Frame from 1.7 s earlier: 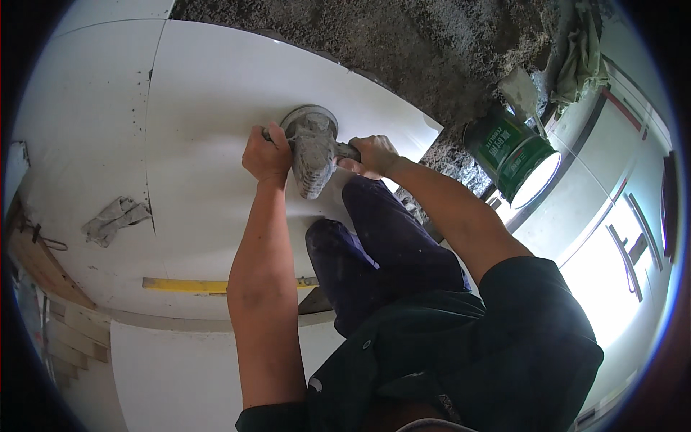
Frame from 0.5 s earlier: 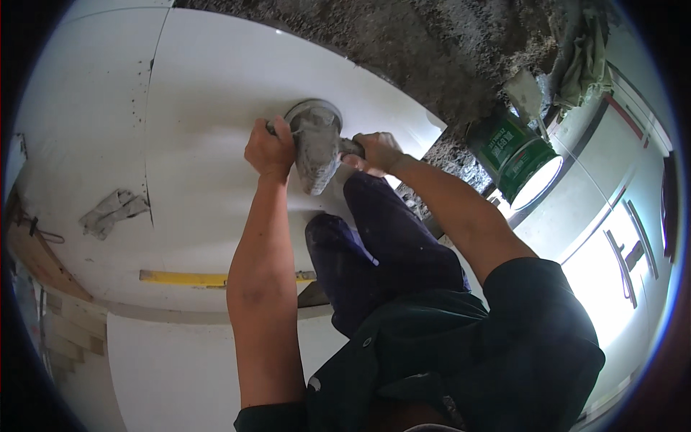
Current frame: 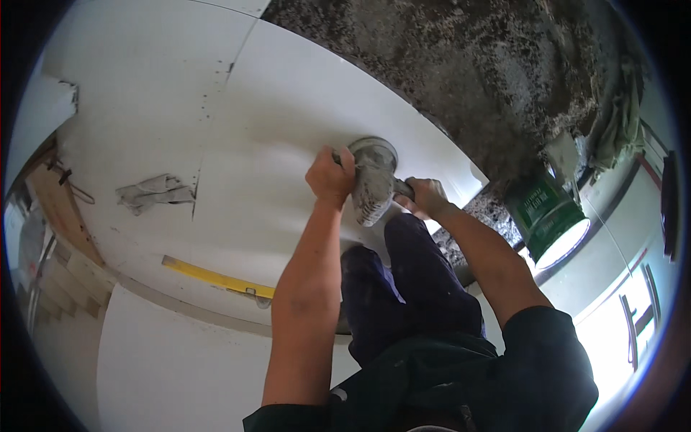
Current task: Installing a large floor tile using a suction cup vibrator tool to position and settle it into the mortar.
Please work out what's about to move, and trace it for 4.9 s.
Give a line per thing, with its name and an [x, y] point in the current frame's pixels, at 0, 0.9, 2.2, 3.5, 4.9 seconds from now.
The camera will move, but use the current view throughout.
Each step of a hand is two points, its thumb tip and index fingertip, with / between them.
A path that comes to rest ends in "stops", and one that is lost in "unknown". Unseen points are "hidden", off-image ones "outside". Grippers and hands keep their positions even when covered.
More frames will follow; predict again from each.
gray suction cup tile vibrator: [374, 176] [373, 173] [375, 151] [320, 117] [314, 115]
left hand: [347, 146]/[337, 154] [343, 146]/[332, 153] [345, 122]/[332, 126] [279, 80]/[278, 86] [276, 80]/[273, 86]
right hand: [396, 198]/[408, 186] [393, 196]/[407, 185] [400, 177]/[412, 170] [347, 134]/[367, 142] [340, 128]/[371, 141]

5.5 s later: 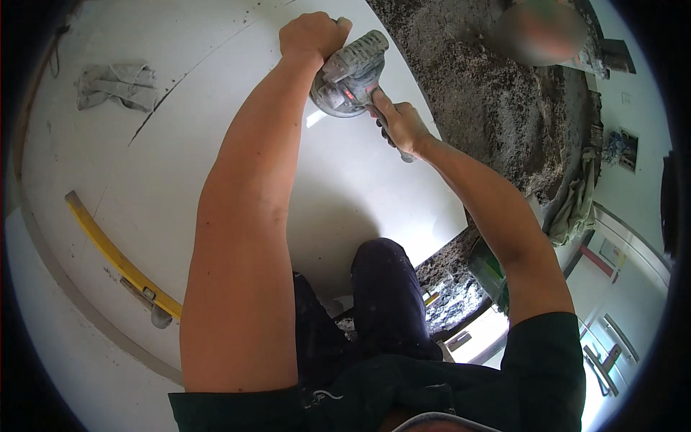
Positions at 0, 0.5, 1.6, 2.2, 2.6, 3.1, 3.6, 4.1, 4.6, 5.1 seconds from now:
gray suction cup tile vibrator: [350, 76] [351, 77] [355, 75] [356, 72] [361, 73] [365, 66] [349, 76] stops
left hand: [340, 23]/[323, 39] [343, 23]/[324, 38] [349, 18]/[330, 30] [348, 20]/[329, 32] [346, 18]/[326, 30] [353, 16]/[334, 28] [341, 24]/[323, 39] [340, 23]/[322, 39] [339, 23]/[320, 37] [337, 23]/[319, 35]
right hand: [373, 94]/[375, 125] [375, 92]/[373, 122] [378, 91]/[373, 120] [383, 89]/[378, 120] [385, 86]/[380, 117] [389, 86]/[382, 116] [376, 94]/[383, 134] [375, 92]/[384, 134] stops

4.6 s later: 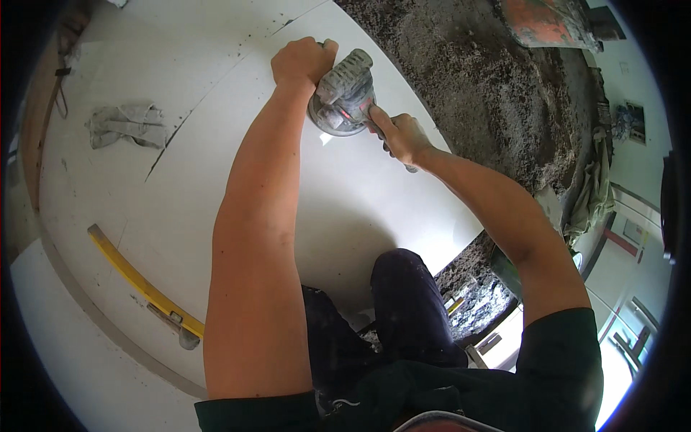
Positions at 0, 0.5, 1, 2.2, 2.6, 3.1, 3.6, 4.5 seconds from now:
gray suction cup tile vibrator: [343, 94] [342, 94] [343, 91] [346, 93] [348, 93] [348, 92] [343, 94] [428, 231]
left hand: [327, 43]/[313, 60] [326, 43]/[311, 57] [326, 42]/[314, 57] [337, 44]/[322, 49] [333, 48]/[322, 52] [328, 49]/[322, 54] [332, 41]/[320, 51] [443, 189]/[427, 186]
right hand: [371, 108]/[386, 148] [368, 109]/[386, 147] [368, 108]/[384, 143] [372, 107]/[380, 140] [375, 107]/[379, 136] [376, 105]/[387, 142] [358, 135]/[382, 144] [418, 270]/[419, 259]

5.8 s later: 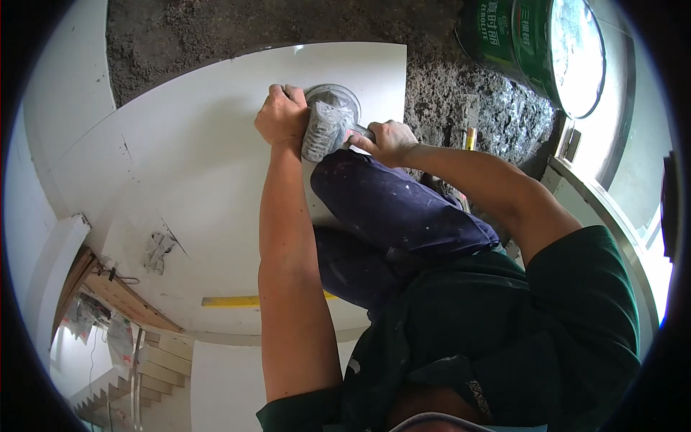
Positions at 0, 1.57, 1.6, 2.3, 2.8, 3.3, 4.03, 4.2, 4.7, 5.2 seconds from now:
gray suction cup tile vibrator: [329, 122] [194, 136] [191, 143] [230, 190] [235, 244] stops
left hand: [288, 87]/[281, 95] [160, 130]/[167, 134] [156, 137]/[164, 140] [194, 203]/[203, 200] [214, 257]/[220, 253] stops
right hand: [349, 141]/[378, 141] [235, 147]/[253, 121] [229, 150]/[248, 124] [261, 179]/[263, 167] [253, 238]/[254, 222] [237, 243]/[249, 218] stops

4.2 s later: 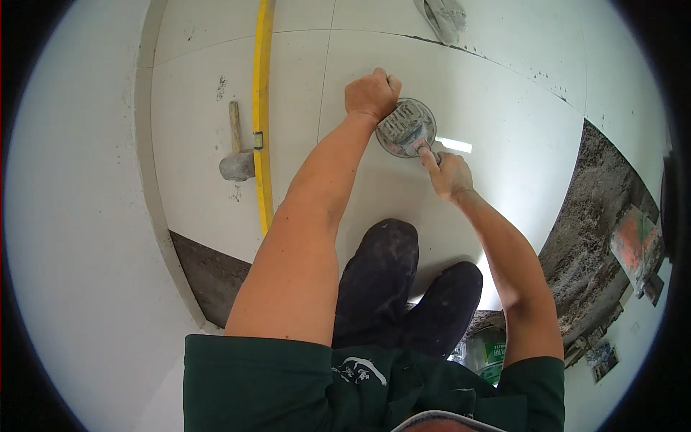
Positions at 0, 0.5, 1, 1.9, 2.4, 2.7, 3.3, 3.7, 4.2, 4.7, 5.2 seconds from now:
gray suction cup tile vibrator: [406, 129] [403, 129] [405, 128] [407, 129] [456, 185] [456, 184] [456, 181] [410, 149] [383, 204] [366, 270] [364, 271]
right hand: [419, 151]/[435, 172] [419, 151]/[435, 172] [421, 151]/[436, 171] [422, 151]/[438, 172] [418, 152]/[434, 160] [422, 169]/[431, 173] [430, 171]/[438, 173] [435, 167]/[442, 161] [427, 227]/[425, 215] [394, 261]/[395, 249] [393, 266]/[397, 252]

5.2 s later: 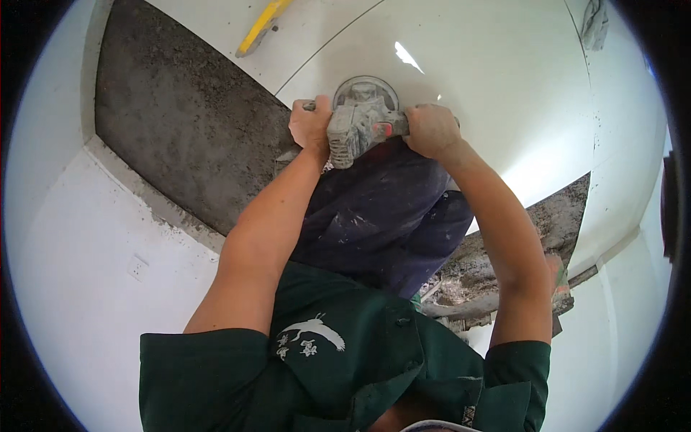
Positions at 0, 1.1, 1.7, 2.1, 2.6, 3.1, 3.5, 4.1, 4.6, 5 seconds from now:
gray suction cup tile vibrator: [362, 121] [363, 123] [365, 122] [364, 122] [364, 125] [361, 126] [353, 123] [395, 82] [507, 162] [469, 208]
left hand: [322, 96]/[313, 102] [314, 99]/[310, 108] [315, 101]/[314, 111] [316, 102]/[313, 112] [314, 102]/[311, 113] [312, 105]/[310, 114] [316, 113]/[308, 114] [370, 32]/[354, 41] [539, 149]/[531, 132] [501, 212]/[500, 197]
right hand: [407, 136]/[417, 124] [409, 137]/[416, 124] [387, 135]/[422, 131] [387, 134]/[421, 130] [386, 134]/[422, 131] [386, 137]/[420, 131] [390, 137]/[397, 132] [416, 123]/[422, 116] [483, 184]/[480, 183] [438, 213]/[437, 208]

